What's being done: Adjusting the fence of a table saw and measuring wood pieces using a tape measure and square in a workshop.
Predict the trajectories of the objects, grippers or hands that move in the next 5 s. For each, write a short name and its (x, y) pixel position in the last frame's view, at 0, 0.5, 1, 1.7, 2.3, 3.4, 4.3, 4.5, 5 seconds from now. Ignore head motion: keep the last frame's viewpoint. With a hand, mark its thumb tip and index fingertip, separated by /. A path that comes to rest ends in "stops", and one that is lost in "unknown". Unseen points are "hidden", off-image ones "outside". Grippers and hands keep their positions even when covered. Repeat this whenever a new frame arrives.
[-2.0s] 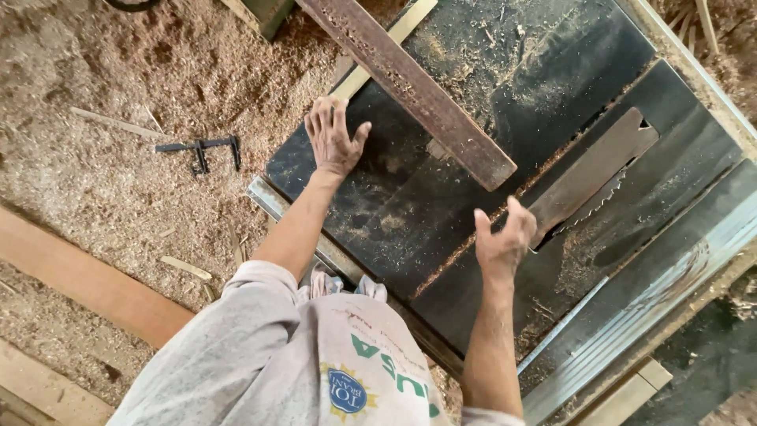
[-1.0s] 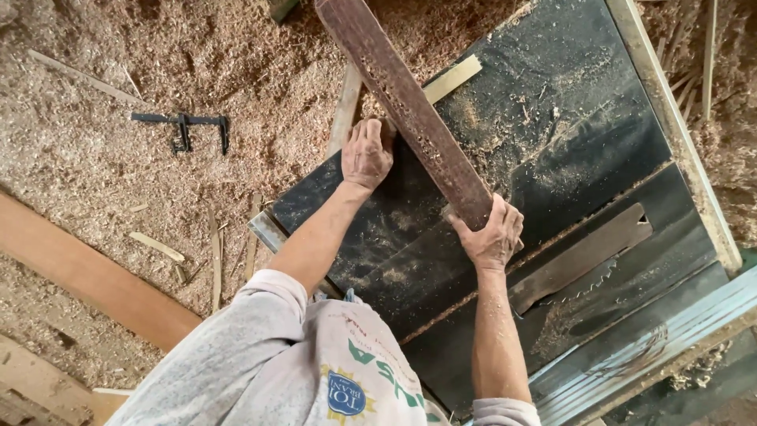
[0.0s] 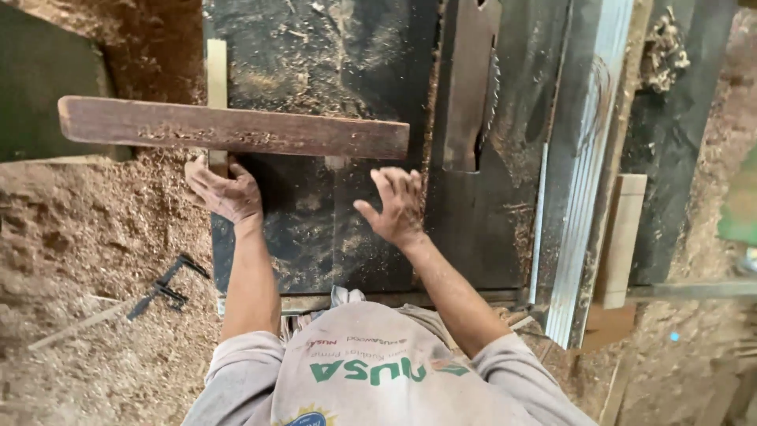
black metal F-clamp: (162, 285) (162, 285) (162, 285) (162, 285) (162, 285) (152, 287) (91, 345) (14, 409) outside
left hand: (232, 161)/(203, 156) (305, 228)/(284, 219) (312, 236)/(289, 227) (276, 317)/(260, 307) outside (119, 408)/(115, 413) (116, 394)/(117, 392) (20, 408)/(51, 396) outside
right hand: (354, 206)/(373, 172) (549, 256)/(576, 257) (568, 271)/(591, 270) (331, 291)/(347, 278) (202, 316)/(207, 300) (170, 287)/(176, 278) (96, 332)/(116, 332) (53, 378)/(52, 388) outside

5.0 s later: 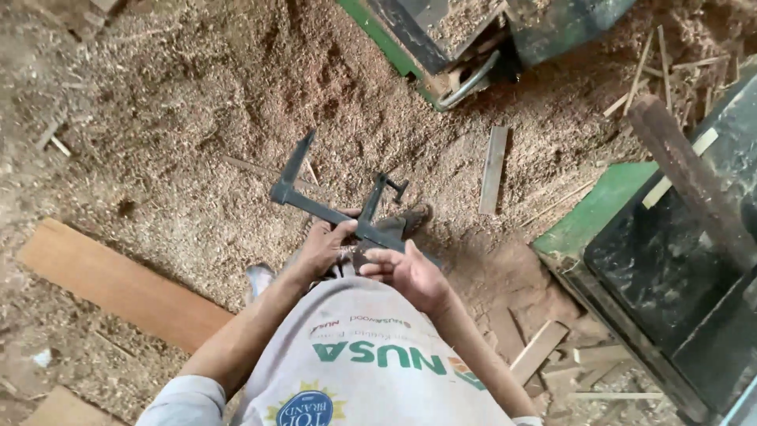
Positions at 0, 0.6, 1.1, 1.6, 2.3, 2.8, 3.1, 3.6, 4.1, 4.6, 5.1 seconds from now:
black metal F-clamp: (343, 220) (352, 232) (342, 247) (345, 247) (357, 251) (379, 245) (432, 220) (514, 203) (519, 211) (529, 220) (514, 231)
left hand: (357, 221)/(361, 213) (368, 241)/(375, 230) (362, 259)/(369, 247) (366, 258)/(372, 247) (377, 263)/(384, 254) (398, 260)/(403, 252) (434, 231)/(438, 228) (503, 204)/(506, 208) (511, 213)/(510, 218) (505, 213)/(505, 218) (479, 209)/(466, 212)
right hand: (408, 240)/(366, 254) (422, 217)/(425, 210) (411, 232)/(420, 229) (412, 232)/(417, 228) (416, 239)/(426, 233) (425, 243)/(432, 236) (464, 225)/(473, 223) (466, 240)/(451, 237) (517, 237)/(514, 229) (548, 227)/(528, 222) (515, 241)/(509, 242)

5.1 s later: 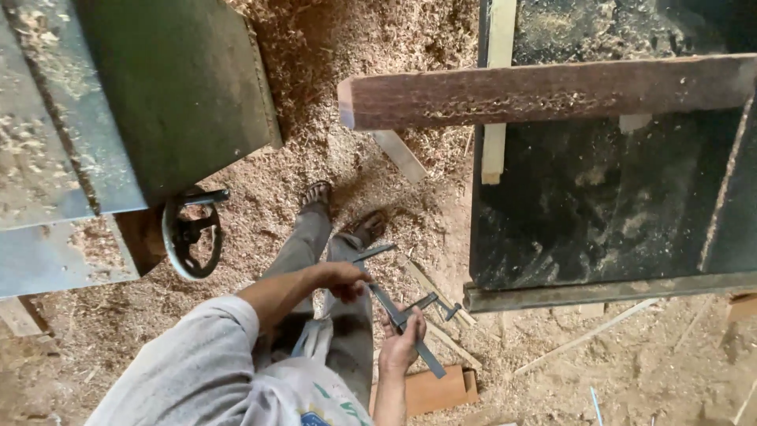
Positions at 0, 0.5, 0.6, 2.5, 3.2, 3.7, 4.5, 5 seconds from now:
black metal F-clamp: (400, 317) (400, 282) (405, 274) (398, 328) (421, 337) (413, 318) (412, 298) (418, 287)
short light-brown wooden block: (397, 154) (397, 154) hidden (307, 195) (369, 328) (387, 310) (331, 212) (301, 83)
left hand: (371, 278)/(361, 296) (380, 148)/(373, 162) (386, 144)/(385, 154) (319, 181)/(316, 172) (386, 324)/(393, 314) (381, 306)/(386, 312) (344, 209)/(337, 219) (322, 101)/(310, 111)
right hand: (414, 315)/(415, 308) (411, 284)/(407, 282) (418, 277)/(413, 274) (385, 334)/(379, 344) (407, 333)/(411, 327) (406, 312)/(397, 311) (410, 303)/(407, 298) (411, 312)/(410, 301)

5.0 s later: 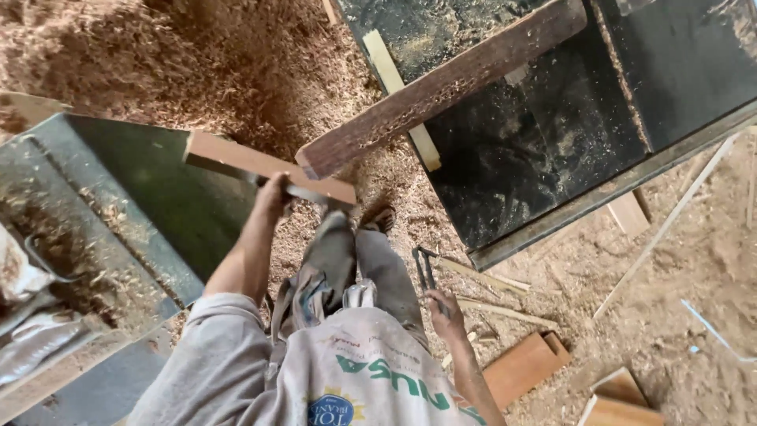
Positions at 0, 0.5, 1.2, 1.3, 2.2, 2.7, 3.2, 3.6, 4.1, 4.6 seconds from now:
black metal F-clamp: (427, 278) (407, 244) (400, 167) (403, 159) (417, 124) (418, 122) (402, 125) (400, 128) (391, 132) (388, 121)
short light-brown wooden block: (270, 169) (294, 95) hidden hidden hidden hidden hidden hidden hidden hidden
left hand: (291, 173)/(288, 184) (314, 109)/(300, 119) (384, 118)/(392, 114) (385, 118)/(392, 114) (387, 118)/(395, 116) (388, 126)/(396, 125) (391, 123)/(399, 123) (392, 125)/(399, 126) (392, 120)/(400, 122) (401, 109)/(409, 111)
right hand: (430, 300)/(426, 293) (404, 262)/(398, 256) (384, 180)/(380, 173) (387, 170)/(384, 162) (403, 133)/(399, 127) (404, 133)/(410, 122) (396, 121)/(432, 108) (389, 124)/(423, 111) (432, 137)/(443, 110) (445, 94)/(447, 88)

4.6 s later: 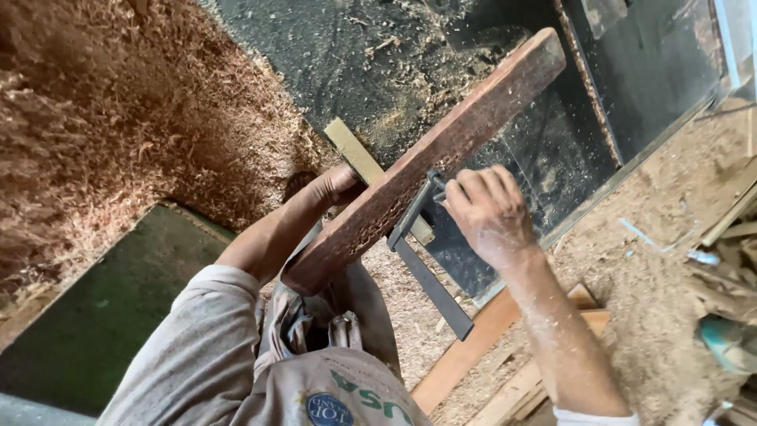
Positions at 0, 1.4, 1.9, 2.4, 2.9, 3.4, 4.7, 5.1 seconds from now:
left hand: (384, 175)/(392, 172) (383, 180)/(391, 182) (385, 178)/(386, 184) (390, 175)/(398, 174) (392, 176)/(399, 172) (393, 176)/(400, 171) (396, 165)/(407, 172) (344, 181)/(367, 179)
right hand: (450, 196)/(453, 193) (446, 218)/(448, 200) (438, 193)/(464, 169) (442, 204)/(443, 192) (438, 208)/(448, 177) (438, 191)/(463, 181) (433, 216)/(440, 196) (438, 182)/(446, 166)

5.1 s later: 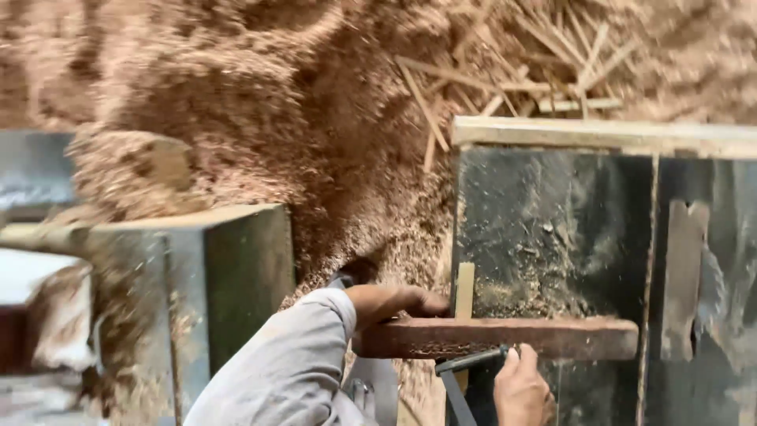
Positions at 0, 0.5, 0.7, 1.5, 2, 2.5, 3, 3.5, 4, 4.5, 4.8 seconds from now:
black metal F-clamp: (447, 369) (448, 368) (448, 376) (457, 372) (454, 386) (455, 377) (454, 389) (451, 362) (453, 370) (453, 349) (456, 348)
long dark reddish-brown wooden beam: (497, 338) (504, 371) (498, 359) (480, 344) (487, 349) (483, 344) (482, 342) (485, 344) (496, 347) (490, 340) (474, 342)
left hand: (441, 298)/(451, 310) (427, 387)/(450, 337) (443, 383)/(457, 340) (432, 357)/(444, 315) (435, 361)/(448, 322) (438, 361)/(448, 319) (433, 348)/(450, 314) (443, 363)/(450, 316) (444, 365)/(452, 318) (445, 354)/(452, 317) (446, 364)/(452, 321)
right hand: (514, 352)/(521, 347) (508, 352)/(525, 334) (494, 369)/(503, 349) (483, 350)/(484, 344) (487, 359)/(475, 350) (494, 363)/(489, 345) (492, 389)/(500, 367) (484, 344)/(495, 333) (476, 349)/(472, 339) (503, 320)/(501, 306) (499, 354)/(496, 331)

